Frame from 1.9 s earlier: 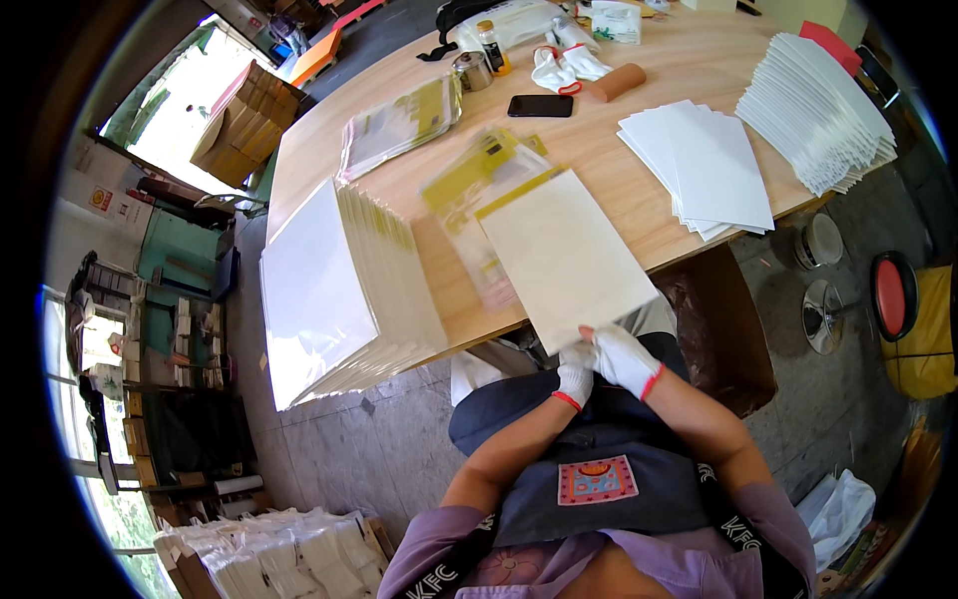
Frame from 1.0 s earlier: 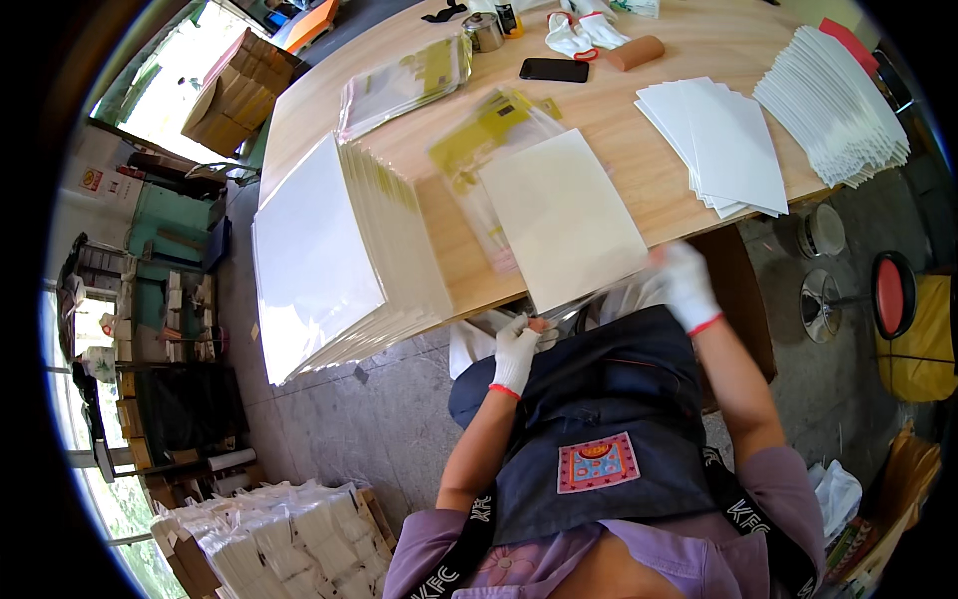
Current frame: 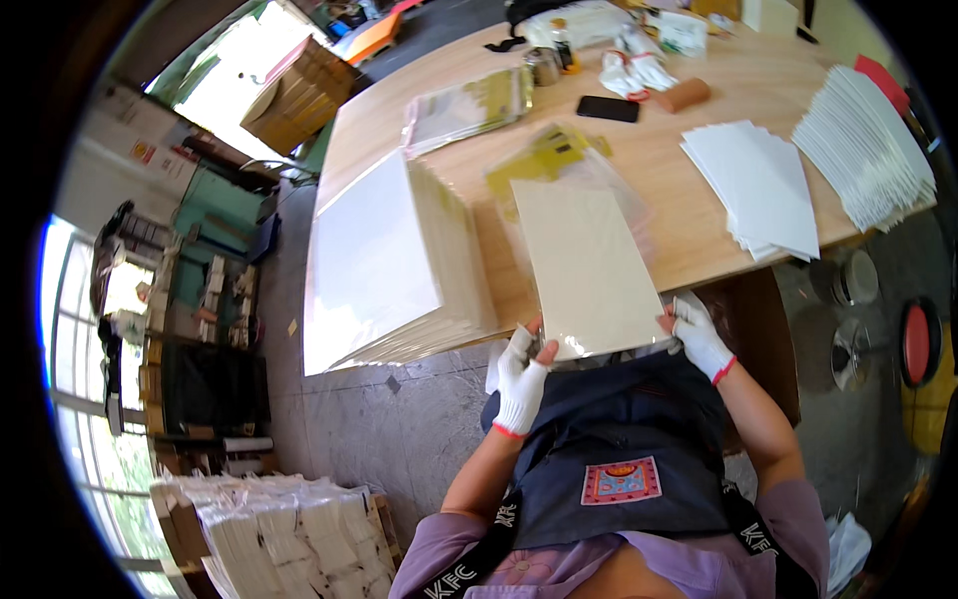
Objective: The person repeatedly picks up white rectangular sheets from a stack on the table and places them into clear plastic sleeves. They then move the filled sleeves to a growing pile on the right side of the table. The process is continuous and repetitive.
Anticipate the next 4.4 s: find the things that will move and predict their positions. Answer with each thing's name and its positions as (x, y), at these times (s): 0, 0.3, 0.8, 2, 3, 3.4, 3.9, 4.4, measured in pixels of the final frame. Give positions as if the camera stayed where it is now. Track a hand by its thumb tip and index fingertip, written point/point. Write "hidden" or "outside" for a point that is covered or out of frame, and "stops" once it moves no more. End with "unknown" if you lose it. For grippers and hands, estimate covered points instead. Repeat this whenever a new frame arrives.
white sheet in clear sleeve: (588, 270) (384, 241) (375, 260) stops
white rectangular sheet: (769, 190) (769, 190) (769, 190) (784, 196) (656, 293) (648, 294) (647, 314) (605, 276)
clear sleeve with yellow header: hidden (563, 203) (563, 203) (563, 203) (560, 199) (560, 213) (567, 234) (596, 265)
left hand: (549, 345)/(536, 318) (341, 353)/(326, 323) (318, 284)/(337, 278) (559, 316)/(560, 294) (544, 269)/(554, 254) (563, 285)/(544, 265) (575, 308)/(600, 297) (603, 338)/(607, 328)
right hand: (659, 315)/(660, 319) (503, 278)/(515, 285) (409, 219)/(441, 191) (809, 247)/(806, 246) (724, 332)/(709, 323) (706, 343)/(696, 338) (699, 373)/(691, 364) (655, 335)/(642, 329)

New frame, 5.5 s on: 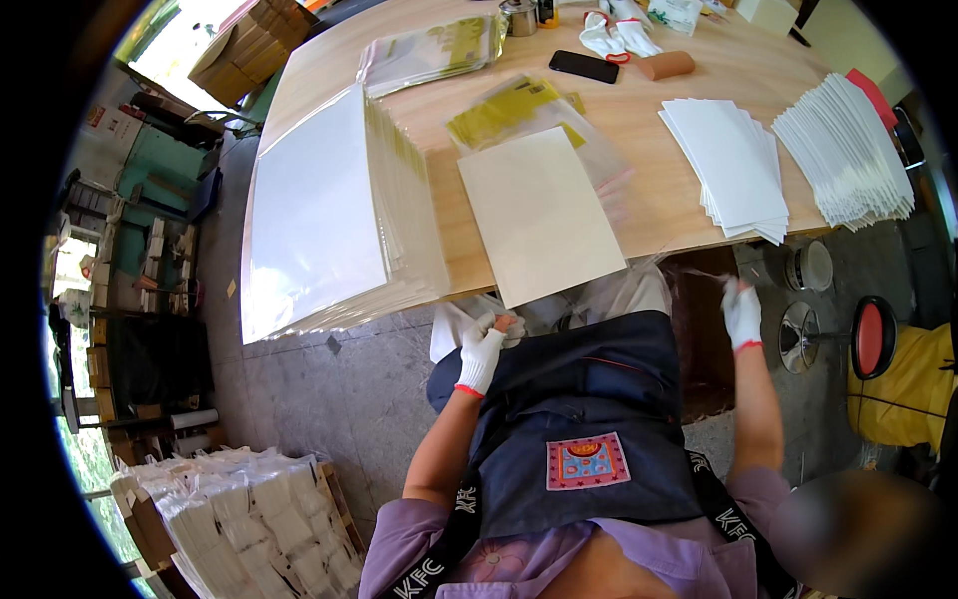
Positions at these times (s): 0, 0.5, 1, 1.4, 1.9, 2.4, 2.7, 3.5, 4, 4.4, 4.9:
white rectangular sheet: (539, 216) (533, 218) (519, 218) (289, 192) (311, 217) stops
clear sleeve with yellow header: (539, 216) (533, 218) (519, 218) (288, 192) (311, 217) stops
white rectangular sheet: (723, 165) (723, 165) (723, 165) (723, 165) (723, 165) (730, 161) (722, 203) (640, 269) (630, 272) (621, 283) (548, 205)
clear sleeve with yellow header: hidden hidden hidden (545, 194) (545, 194) (552, 173) (546, 183) (528, 161) (525, 166) (524, 176) (540, 200)
left hand: (507, 318)/(511, 319) (508, 314)/(504, 306) (482, 298)/(474, 281) (236, 323)/(229, 299) (433, 352)/(418, 335) (541, 234)/(541, 212) (560, 260)/(556, 237) (513, 236)/(523, 226) (519, 256)/(531, 230) (592, 274)/(591, 255) (565, 306)/(571, 299)
right hand: (719, 276)/(712, 277) (617, 287)/(615, 264) (600, 271)/(604, 286) (392, 237)/(407, 255) (703, 228)/(698, 228) (728, 223)/(730, 226) (753, 255)/(749, 254) (708, 313)/(695, 301) (692, 323)/(683, 302) (679, 341)/(666, 329) (596, 299)/(583, 290)

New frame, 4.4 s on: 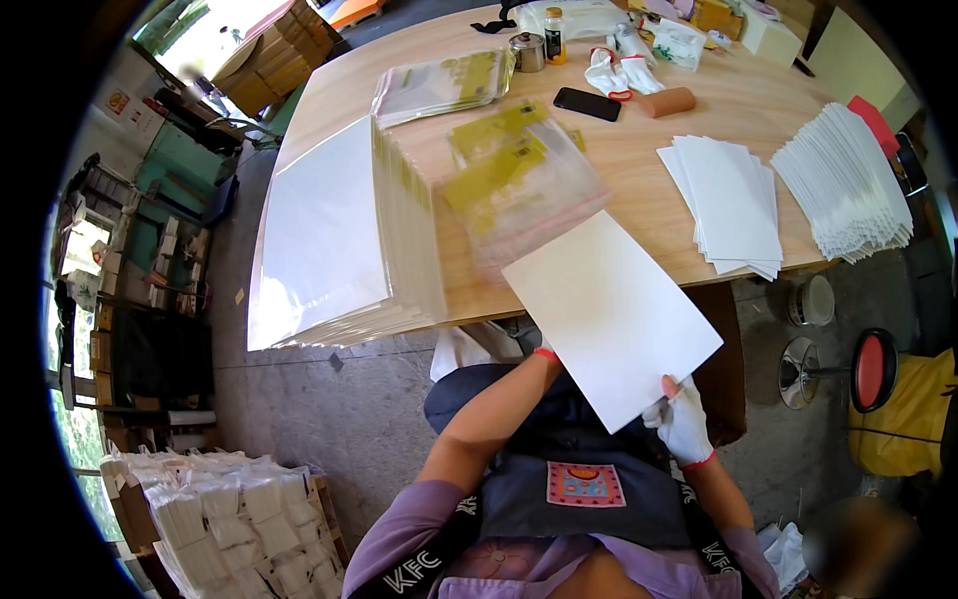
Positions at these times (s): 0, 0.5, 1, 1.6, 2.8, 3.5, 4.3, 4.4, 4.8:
white rectangular sheet: (612, 317) (549, 239) (550, 241) (550, 252) (332, 232) stops
clear sleeve with yellow header: (527, 210) (541, 234) (544, 234) (547, 244) (331, 232) stops
white rectangular sheet: (726, 199) (726, 199) (726, 199) (726, 199) (726, 199) (721, 197) (629, 339) (622, 333) (618, 298)
clear sleeve with yellow header: hidden hidden hidden hidden (518, 203) (518, 203) (531, 193) stops
left hand: (588, 307)/(589, 289) (560, 337)/(568, 331) (521, 336)/(529, 341) (519, 350)/(520, 341) (271, 330)/(258, 307) (524, 313)/(524, 289) (504, 274)/(511, 260) (501, 272)/(508, 261) (503, 270)/(518, 259)
right hand: (667, 376)/(656, 364) (590, 332)/(578, 323) (540, 343)/(543, 337) (666, 347)/(672, 332) (424, 248)/(441, 264) (725, 249)/(721, 252) (714, 346)/(696, 331) (700, 348)/(684, 333) (679, 342)/(671, 331)

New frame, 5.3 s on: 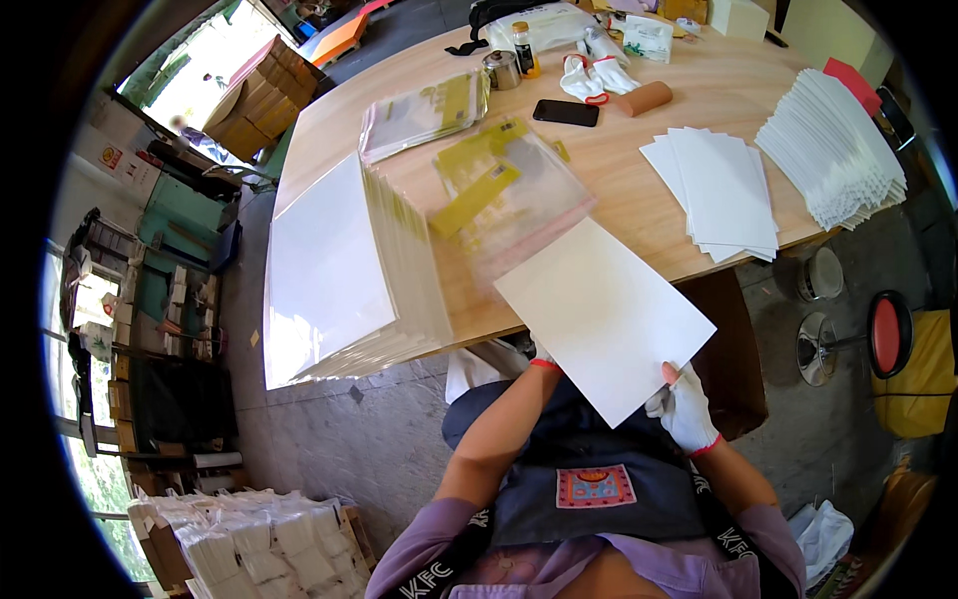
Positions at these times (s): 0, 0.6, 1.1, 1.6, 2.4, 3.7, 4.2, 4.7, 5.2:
white rectangular sheet: (605, 317) (533, 252) (535, 253) (534, 266) (523, 283) (316, 273) stops
clear sleeve with yellow header: (513, 222) (528, 247) (531, 248) (531, 260) (522, 278) (316, 273) stops
white rectangular sheet: (721, 189) (721, 189) (721, 189) (721, 189) (721, 189) (721, 189) (718, 185) (719, 179) (604, 300)
left hand: (546, 313)/(564, 301) (528, 351)/(535, 347) (520, 351)/(530, 351) (514, 369)/(518, 372) (488, 356)/(483, 340) (457, 389)/(461, 378) (501, 278)/(493, 252) (507, 287)/(513, 272) (490, 273)/(496, 258)
right hand: (668, 363)/(656, 358) (557, 347)/(555, 343) (536, 355)/(540, 343) (732, 325)/(741, 330) (617, 312)/(617, 325) (748, 274)/(749, 288) (714, 229)/(706, 235) (751, 243)/(750, 237) (674, 353)/(661, 331)

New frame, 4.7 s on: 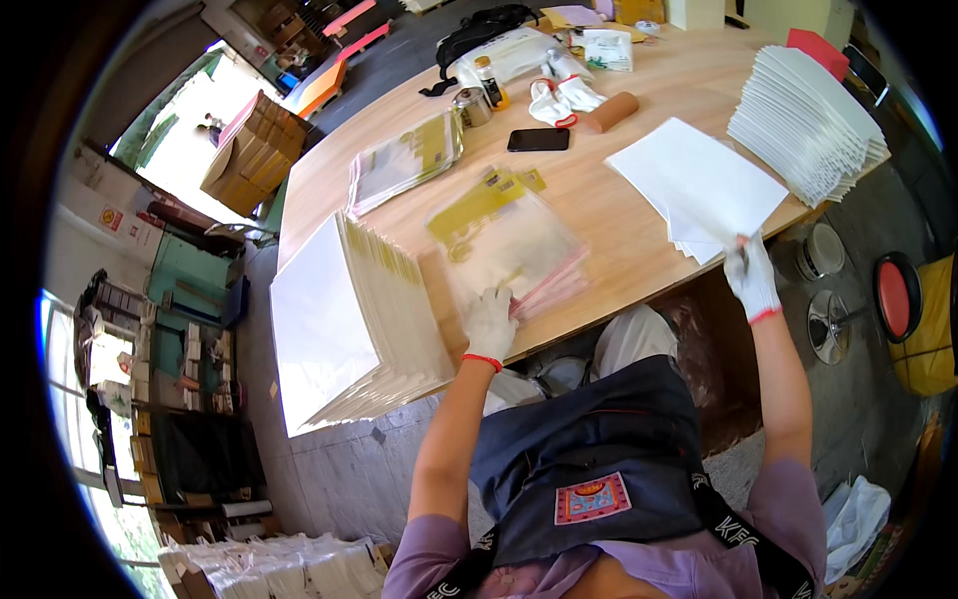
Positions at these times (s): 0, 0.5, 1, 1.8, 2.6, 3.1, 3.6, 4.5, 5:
white rectangular sheet: (699, 180) (596, 318) (600, 300) (555, 304) (532, 283) (534, 295) (526, 303) (323, 323) (323, 323)
clear sleeve with yellow header: (501, 247) (506, 240) (507, 236) (547, 295) (530, 279) (533, 292) (526, 300) (323, 323) (323, 323)
left hand: (505, 317)/(509, 302) (488, 305)/(492, 290) (490, 305)/(501, 283) (580, 369)/(591, 360) (526, 378)/(535, 377) (518, 394)/(515, 387) (498, 377)/(489, 359) (334, 445)/(322, 433) (491, 390)/(493, 377)
right hand: (738, 238)/(737, 232) (671, 360)/(656, 340) (660, 357)/(659, 338) (594, 372)/(587, 369) (564, 370)/(562, 365) (676, 352)/(679, 338) (620, 320)/(621, 324) (534, 275)/(527, 278) (750, 243)/(744, 250)

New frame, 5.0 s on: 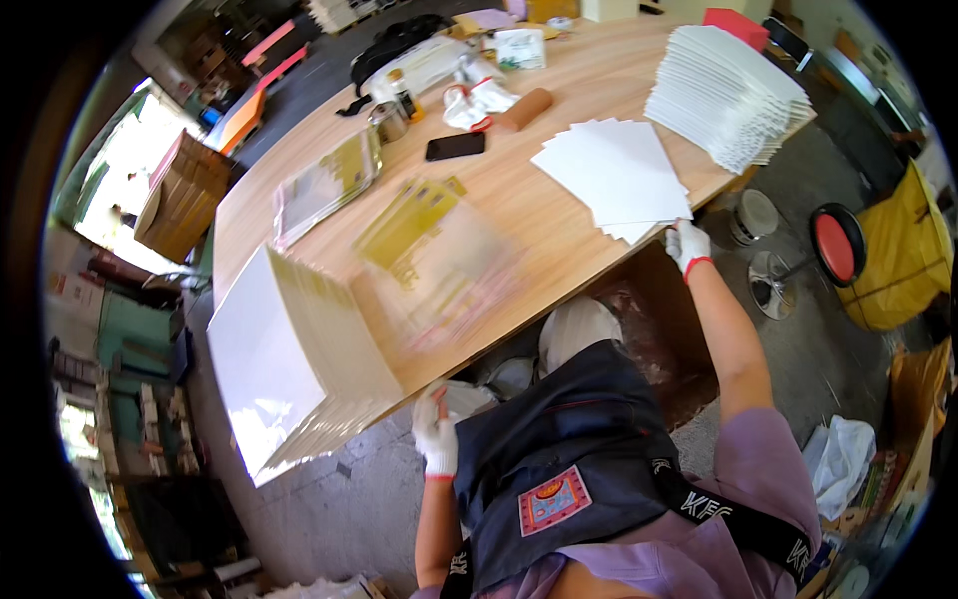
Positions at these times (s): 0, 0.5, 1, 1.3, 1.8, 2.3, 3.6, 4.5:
white rectangular sheet: (629, 172) (634, 167) (570, 299) (571, 335) (561, 317) (542, 333) (472, 296) (454, 310)
clear sleeve with yellow header: (437, 262) (436, 259) (425, 258) (435, 255) (431, 257) (438, 268) (465, 293) (450, 308)
left hand: (442, 406)/(441, 392) (458, 323)/(452, 314) (451, 325)/(451, 316) (453, 332)/(452, 324) (449, 332)/(456, 312) (518, 335)/(517, 317) (479, 396)/(483, 398) (447, 391)/(433, 378)
right hand: (678, 216)/(672, 224) (678, 198)/(675, 202) (665, 273)/(647, 264) (657, 321)/(641, 317) (645, 321)/(631, 314) (630, 337)/(617, 335) (677, 279)/(673, 282) (548, 331)/(548, 339)

